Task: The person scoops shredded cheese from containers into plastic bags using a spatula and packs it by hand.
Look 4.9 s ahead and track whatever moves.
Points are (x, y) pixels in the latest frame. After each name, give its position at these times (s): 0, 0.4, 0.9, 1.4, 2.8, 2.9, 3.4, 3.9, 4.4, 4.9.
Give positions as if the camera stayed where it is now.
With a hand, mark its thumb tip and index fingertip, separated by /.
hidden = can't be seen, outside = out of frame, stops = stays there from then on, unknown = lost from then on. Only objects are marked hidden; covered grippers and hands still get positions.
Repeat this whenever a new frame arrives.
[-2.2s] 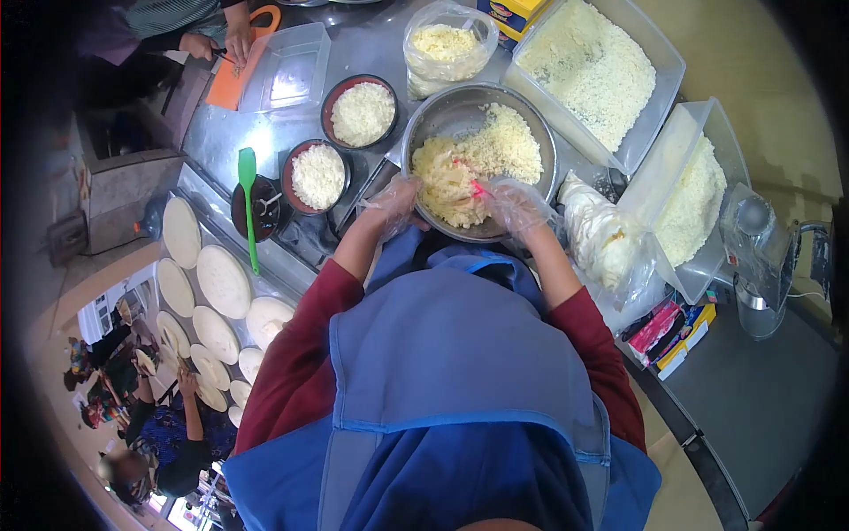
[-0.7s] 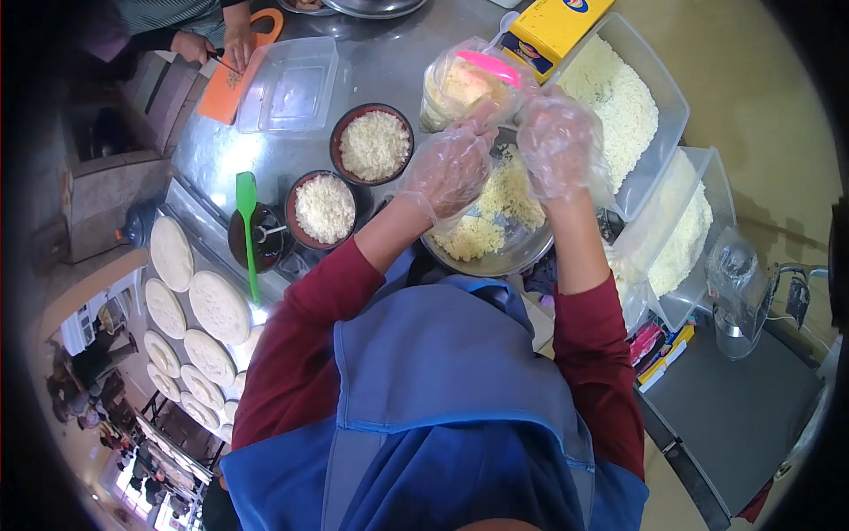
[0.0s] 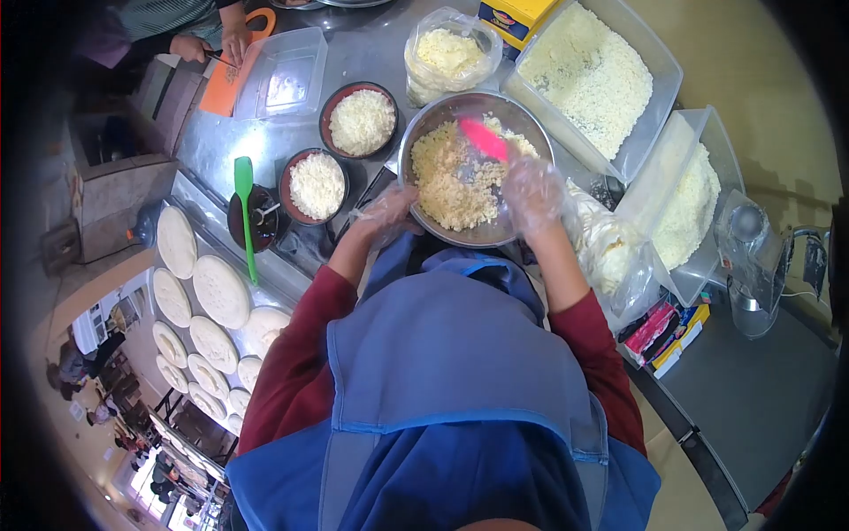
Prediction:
large steel mixing bowl: (476, 169) (472, 178) (436, 100) (397, 82) (279, 57) (279, 57) (288, 56) (391, 47) (397, 52) (400, 55)
pink plastic spoon: (484, 138) (511, 152) (487, 160) (423, 112) (459, 53) (459, 53) (477, 18) (427, 42) (506, 37) (407, 94)
left hand: (418, 191)/(420, 193) (412, 228)/(413, 213) (392, 227)/(392, 213) (380, 206)/(377, 188) (269, 128)/(287, 118) (270, 130)/(288, 118) (282, 145)/(297, 142) (348, 163)/(354, 144) (363, 181)/(366, 176) (365, 190)/(366, 177)
right hand: (502, 176)/(508, 161) (544, 205)/(543, 182) (529, 192)/(529, 170) (463, 145)/(461, 123) (476, 68)/(485, 61) (477, 69)/(486, 61) (525, 57)/(507, 17) (509, 81)/(466, 19) (553, 101)/(541, 58) (437, 124)/(436, 98)

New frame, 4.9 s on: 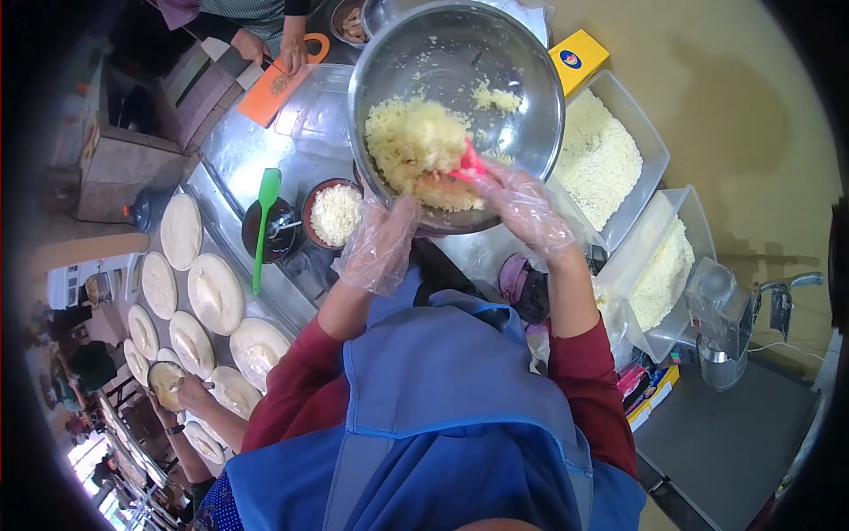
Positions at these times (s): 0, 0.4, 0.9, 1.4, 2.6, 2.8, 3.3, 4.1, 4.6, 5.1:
large steel mixing bowl: (456, 117) (406, 92) (363, 80) (345, 90) (340, 99) (342, 97) (333, 104) (440, 108) (493, 143) (490, 137)
pink plastic spoon: (448, 150) (468, 112) (514, 91) (486, 118) (363, 128) (363, 128) (363, 128) (470, 120) (463, 88) (505, 117)
left hand: (407, 220)/(412, 209) (392, 178)/(389, 160) (341, 144)/(355, 138) (329, 153)/(348, 150) (325, 170)/(332, 168) (329, 167)/(335, 167) (317, 177)/(322, 179) (403, 217)/(408, 204) (442, 235)/(440, 218) (436, 238)/(433, 215)
right hand: (476, 179)/(475, 158) (496, 141)/(495, 128) (536, 124)/(533, 112) (499, 135)/(502, 121) (521, 191)/(520, 182) (512, 190)/(512, 180) (507, 181)/(507, 177) (520, 181)/(524, 157) (558, 146)/(553, 103) (583, 195)/(579, 156)

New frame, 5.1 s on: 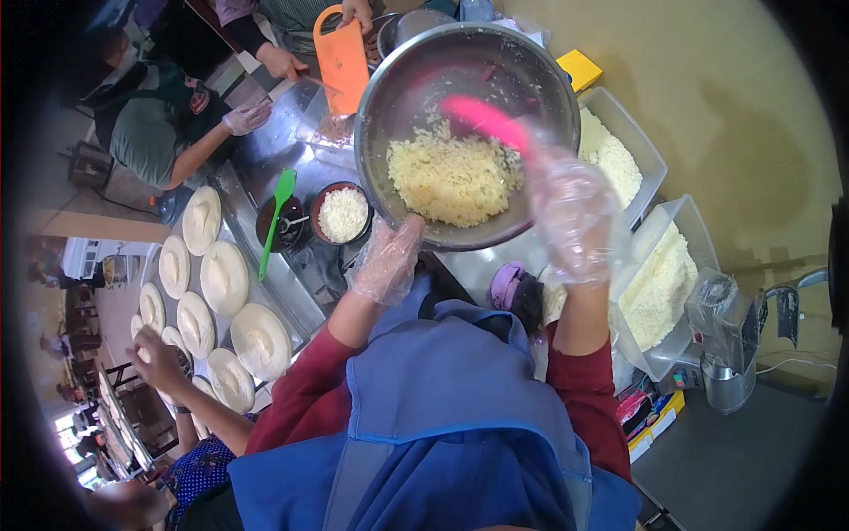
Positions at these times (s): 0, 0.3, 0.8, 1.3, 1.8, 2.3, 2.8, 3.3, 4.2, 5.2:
large steel mixing bowl: (467, 135) (454, 131) (420, 114) (448, 137) (416, 121) (362, 98) (356, 100) (358, 103) (441, 112) (477, 118)
pink plastic spoon: (480, 118) (483, 137) (432, 174) (432, 187) (455, 148) (501, 116) (482, 133) (478, 125) (425, 138) (477, 149)
left hand: (415, 221)/(417, 204) (413, 212)/(415, 195) (401, 200)/(402, 188) (413, 224)/(383, 176) (396, 181)/(392, 161) (352, 152)/(353, 136) (344, 148)/(355, 147) (347, 155)/(349, 144) (398, 183)/(396, 174) (422, 197)/(422, 184)
right hand: (540, 173)/(530, 135) (521, 187)/(509, 148) (462, 223)/(459, 180) (445, 204)/(447, 191) (478, 167)/(478, 156) (519, 136)/(521, 128) (492, 150)/(497, 145) (500, 158)/(492, 118) (478, 178)/(456, 119) (519, 187)/(512, 138)

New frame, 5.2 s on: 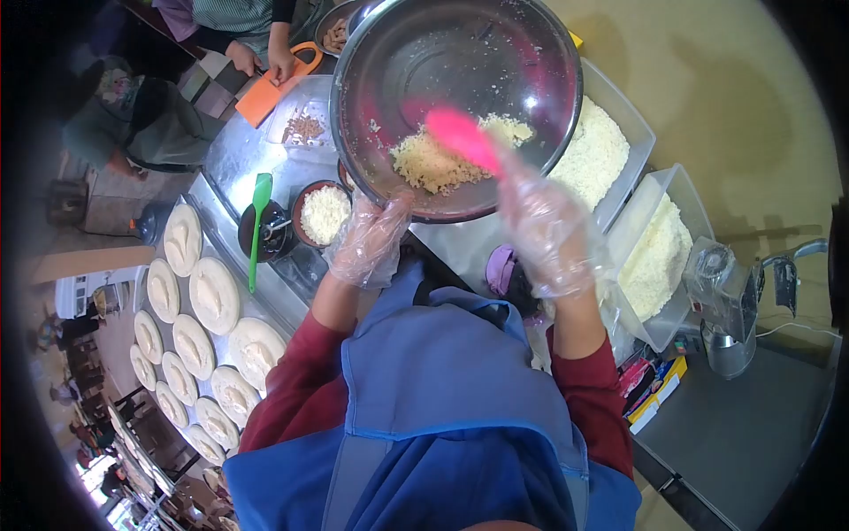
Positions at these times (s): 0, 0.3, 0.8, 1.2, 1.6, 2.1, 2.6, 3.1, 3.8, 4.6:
large steel mixing bowl: (456, 104) (479, 110) (496, 117) (458, 99) (435, 101) (421, 100) (357, 94) (305, 93) (338, 91) (422, 76)
pink plastic spoon: (459, 135) (429, 146) (425, 103) (541, 98) (422, 166) (430, 145) (440, 109) (461, 115) (447, 67) (384, 90)
left hand: (405, 195)/(403, 181) (417, 199)/(417, 184) (421, 211)/(421, 193) (400, 202)/(388, 166) (402, 190)/(344, 131) (384, 184)/(377, 156) (344, 164)/(325, 140) (303, 153)/(306, 142) (326, 151)/(324, 139) (385, 164)/(383, 147)
right hand: (510, 178)/(500, 126) (505, 190)/(485, 144) (512, 162)/(484, 117) (571, 152)/(565, 101) (441, 196)/(444, 182) (456, 171)/(447, 177) (463, 138)/(466, 139) (480, 130)/(483, 128) (484, 98)/(472, 60) (461, 139)/(420, 85)

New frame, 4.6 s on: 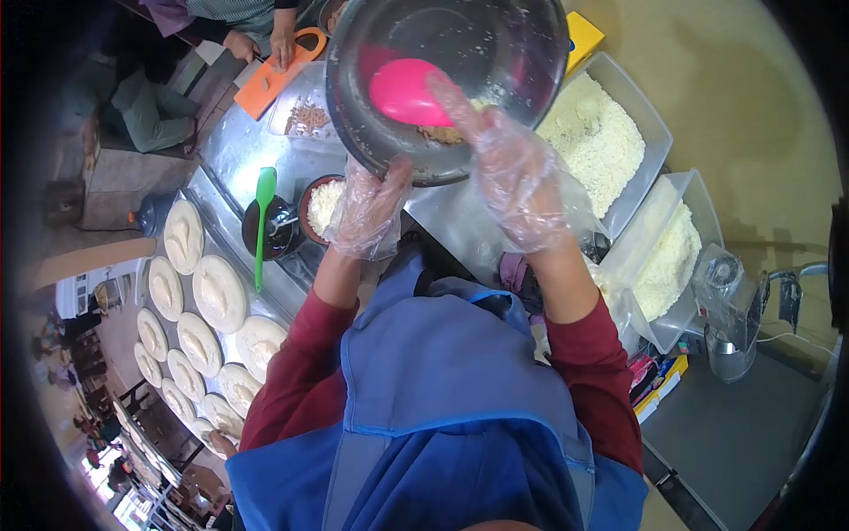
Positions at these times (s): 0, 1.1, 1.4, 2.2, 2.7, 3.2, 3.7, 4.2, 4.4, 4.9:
large steel mixing bowl: (447, 73) (457, 55) (467, 42) (467, 46) (471, 50) (460, 58) (458, 62) (459, 53) (451, 55) (417, 51)
pink plastic spoon: (409, 92) (470, 91) (435, 79) (477, 78) (480, 106) (476, 103) (443, 113) (475, 102) (479, 108) (490, 90)
left hand: (405, 168)/(403, 150) (410, 127)/(356, 61) (416, 109)/(369, 46) (423, 104)/(382, 41) (423, 106)/(385, 43) (414, 109)/(377, 48) (412, 123)/(371, 63) (418, 114)/(376, 52) (414, 112)/(369, 53) (394, 115)/(396, 116)
right hand: (491, 149)/(453, 90) (506, 130)/(498, 79) (473, 123)/(459, 70) (503, 112)/(495, 69) (486, 142)/(493, 98) (501, 132)/(487, 90) (479, 155)/(472, 106) (492, 125)/(486, 88) (500, 145)/(493, 103) (507, 128)/(507, 90)

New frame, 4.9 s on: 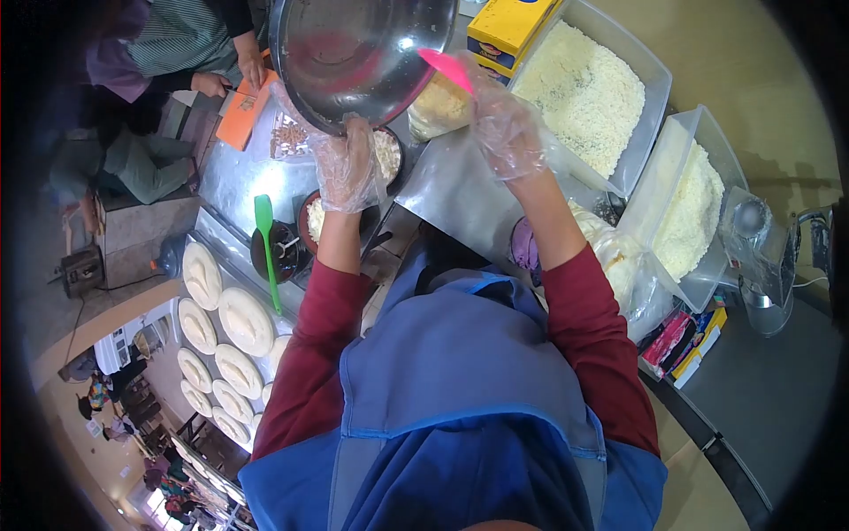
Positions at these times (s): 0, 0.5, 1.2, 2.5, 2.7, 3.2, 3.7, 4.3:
large steel mixing bowl: (363, 46) (413, 104) (542, 206) outside stops
pink plastic spoon: (446, 68) (590, 124) (667, 187) (660, 22) (510, 47) (445, 18) (461, 22) (468, 68)
clear plastic bag of shredded cheese: (439, 104) (439, 104) (439, 104) (428, 79) (435, 82) (433, 76) (440, 76) (440, 66)
left hand: (353, 121)/(357, 120) (347, 199)/(344, 183) (413, 114)/(404, 84) (410, 94)/(395, 82) (420, 94)/(406, 103) (407, 76)/(414, 76) (408, 74)/(411, 80) (457, 114)/(468, 85)
right hand: (476, 102)/(464, 63) (576, 161)/(588, 136) (630, 209)/(647, 179) (622, 21)/(646, 30) (517, 71)/(523, 58) (469, 51)/(476, 39) (490, 55)/(500, 52) (483, 106)/(493, 88)

